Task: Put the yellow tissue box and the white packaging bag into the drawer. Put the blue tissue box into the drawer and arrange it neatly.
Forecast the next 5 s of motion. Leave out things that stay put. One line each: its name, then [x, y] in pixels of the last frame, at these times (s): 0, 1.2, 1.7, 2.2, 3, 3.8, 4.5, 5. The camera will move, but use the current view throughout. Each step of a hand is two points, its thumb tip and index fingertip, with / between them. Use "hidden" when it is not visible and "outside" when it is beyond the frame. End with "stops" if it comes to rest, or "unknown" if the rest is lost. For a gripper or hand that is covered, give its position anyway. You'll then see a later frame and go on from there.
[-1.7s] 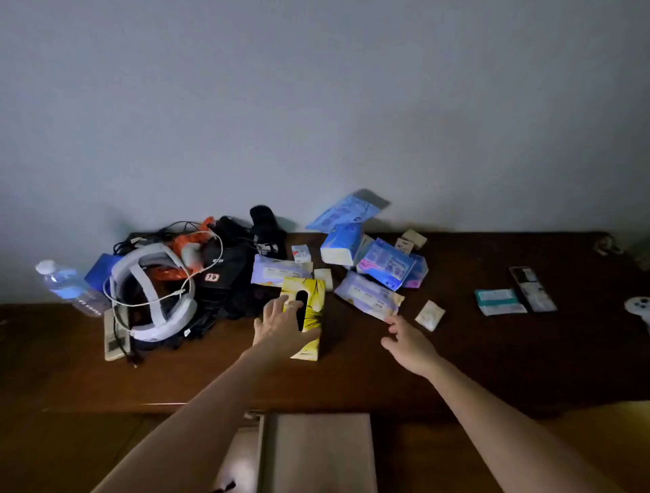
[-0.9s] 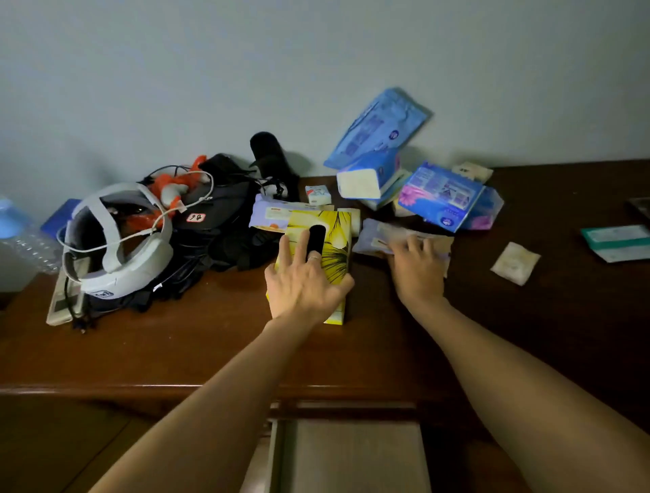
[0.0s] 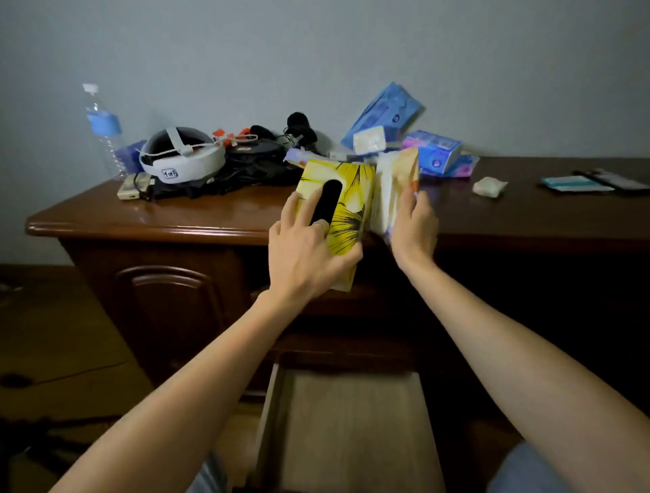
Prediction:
yellow tissue box: [331, 219] [301, 432] [301, 431] [290, 441] [290, 449] stops
white and lavender wipes pack: [395, 193] [359, 445] [362, 459] [336, 457] stops
left hand: [358, 243]/[328, 240] [319, 455]/[294, 443] [318, 460]/[292, 453] [313, 459]/[279, 473] [302, 417]/[292, 396] [337, 177]/[336, 160] [392, 158]/[372, 137] [381, 146]/[357, 129]
right hand: [408, 189]/[401, 204] [363, 428]/[364, 434] [374, 436]/[384, 441] [346, 465]/[361, 462] [348, 432]/[349, 412] [389, 187]/[402, 168] [420, 171]/[430, 145] [415, 167]/[441, 136]

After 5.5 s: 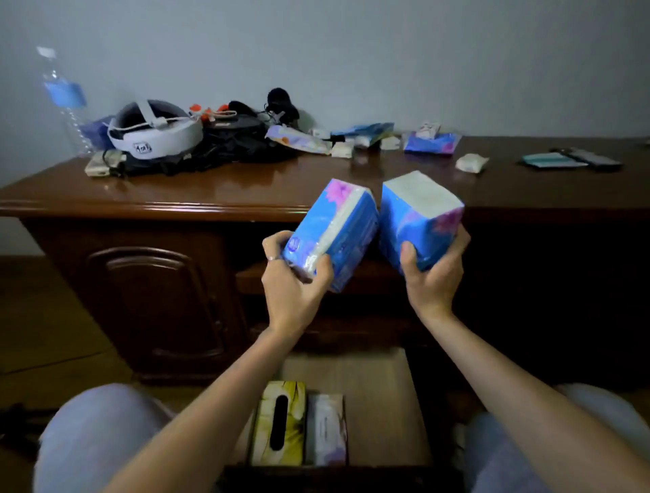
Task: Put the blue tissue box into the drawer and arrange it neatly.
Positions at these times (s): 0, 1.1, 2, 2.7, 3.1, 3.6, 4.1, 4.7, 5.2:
blue tissue pack with pink flowers: [419, 221] [321, 370] [284, 362] [296, 359] [284, 361] stops
blue tissue pack with pink flowers: [331, 234] [262, 381] [251, 385] [253, 384] [252, 385] [277, 372] [372, 411] [334, 384] [250, 391]
left hand: [322, 254]/[295, 239] [243, 389]/[241, 388] [227, 399]/[234, 402] [228, 397]/[235, 402] [225, 399]/[234, 403] [252, 385]/[255, 393] [303, 431]/[295, 409] [323, 390]/[304, 387] [250, 392]/[238, 397]
right hand: [406, 243]/[446, 224] [328, 367]/[325, 376] [282, 371]/[296, 370] [299, 361]/[300, 359] [290, 377]/[296, 377] [304, 356]/[306, 365] [370, 405]/[388, 378] [338, 374]/[337, 375] [277, 361]/[290, 368]

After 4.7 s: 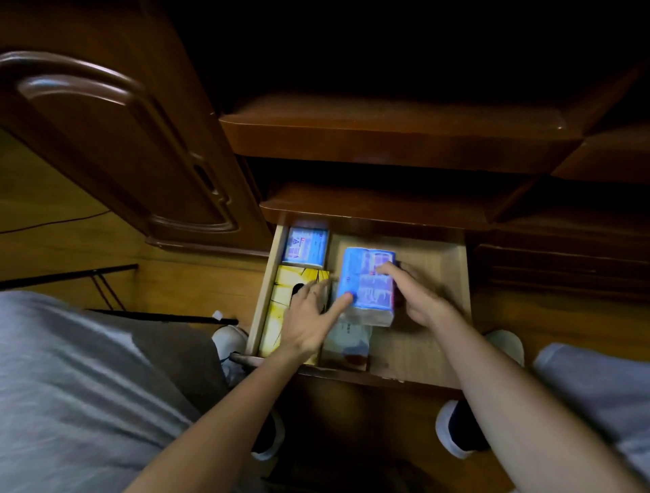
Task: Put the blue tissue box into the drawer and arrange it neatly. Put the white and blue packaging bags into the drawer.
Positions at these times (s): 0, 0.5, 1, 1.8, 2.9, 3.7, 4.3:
blue tissue pack with pink flowers: [306, 247] [304, 246] [374, 249] [308, 246] stops
blue tissue pack with pink flowers: [367, 285] [261, 284] [267, 273] [274, 276] [358, 257] [347, 257] [347, 257]
left hand: [351, 294]/[328, 282] [260, 282]/[248, 284] [269, 269]/[246, 274] [279, 272]/[256, 273] [314, 324]/[306, 291] [313, 241]/[317, 228] outside
right hand: [373, 271]/[372, 270] [297, 245]/[314, 252] [354, 266]/[393, 250] [313, 253]/[321, 249] [364, 255]/[373, 259] [371, 225]/[365, 226] outside

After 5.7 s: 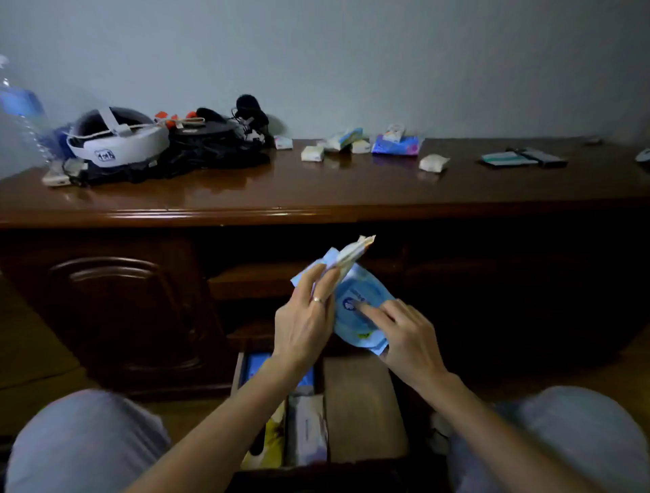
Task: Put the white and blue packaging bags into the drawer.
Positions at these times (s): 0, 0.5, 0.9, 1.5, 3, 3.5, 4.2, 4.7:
white and lavender wipes pack: [338, 261] [294, 363] [298, 390] [308, 417] [312, 416] [311, 422] [303, 425] [306, 420]
light blue wipes pack: [357, 308] [352, 361] [353, 422] [356, 425] stops
left hand: [335, 298]/[338, 267] [285, 402]/[288, 370] [296, 423]/[293, 402] [319, 442]/[318, 428] [300, 409]/[302, 412] [267, 419]/[263, 401] [270, 426]/[266, 406] [314, 449]/[310, 401]
right hand: [370, 326]/[362, 301] [361, 379]/[352, 368] [347, 422]/[335, 408] [349, 446]/[345, 409] [321, 420]/[330, 410] [308, 419]/[324, 425] [311, 420]/[322, 427] [349, 413]/[342, 389]

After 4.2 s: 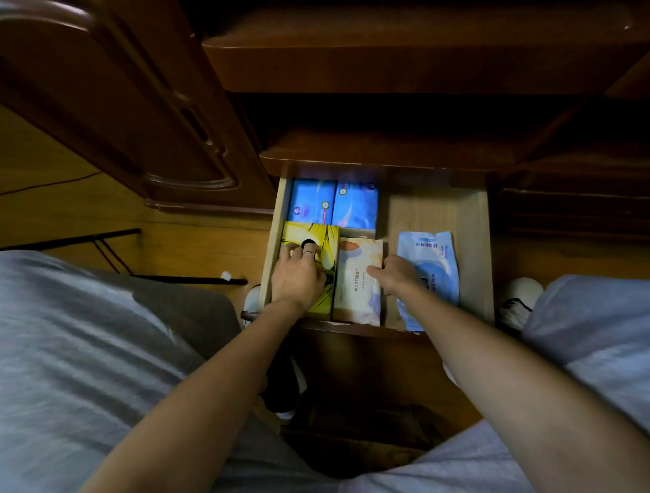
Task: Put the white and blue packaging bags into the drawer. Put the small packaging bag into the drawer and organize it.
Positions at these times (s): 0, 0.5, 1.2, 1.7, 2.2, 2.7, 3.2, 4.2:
left hand: [318, 270]/[314, 247] [368, 299]/[369, 248] [358, 304]/[367, 256] [375, 266]/[379, 239] outside outside outside outside
right hand: [367, 267]/[379, 274] [417, 268]/[412, 238] [402, 321]/[416, 255] [461, 264]/[447, 231] unknown

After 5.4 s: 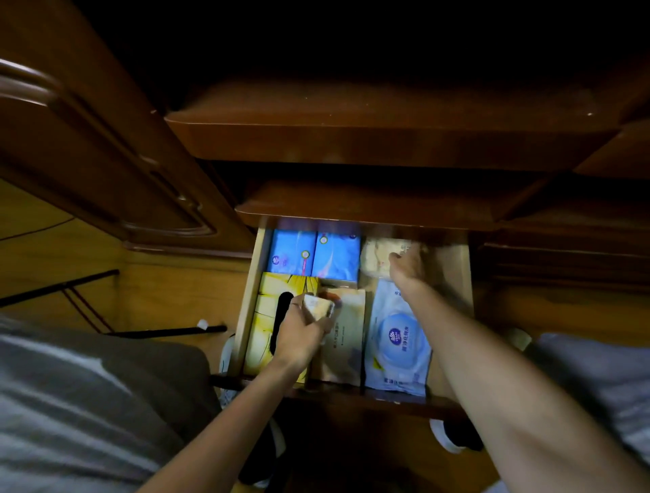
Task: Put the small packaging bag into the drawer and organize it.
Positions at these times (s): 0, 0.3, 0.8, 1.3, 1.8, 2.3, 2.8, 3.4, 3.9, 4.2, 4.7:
white and lavender wipes pack: [340, 336] [340, 336] [340, 336] [340, 336] [340, 336] [340, 336] [340, 336] [336, 336] [364, 330] [393, 348] [382, 348]
light blue wipes pack: [398, 338] [398, 338] [398, 338] [398, 338] [398, 338] [398, 338] [402, 344] [410, 340] [410, 340] [410, 340] [393, 316]
small cream pocket tissue packet: [318, 308] [321, 307] [343, 317] [349, 328] [334, 311] [323, 311] [310, 310] [304, 309] [298, 305] [300, 301] [293, 304]
left hand: [336, 314]/[321, 302] [345, 315]/[317, 292] [329, 328]/[312, 293] [302, 338]/[293, 312] [338, 318]/[331, 318] [327, 317]/[319, 313] [315, 314]/[307, 311] [310, 313]/[302, 306] [304, 308]/[294, 305] [305, 304]/[296, 304] [300, 307]/[289, 303]
right hand: [393, 255]/[410, 245] [383, 264]/[405, 243] [343, 311]/[342, 298] [358, 316]/[342, 307] [358, 289]/[354, 283] [386, 282]/[372, 261] [396, 311]/[409, 280] [320, 330]/[345, 324] [366, 312]/[369, 310] [389, 327]/[403, 335] [375, 341]/[394, 329]

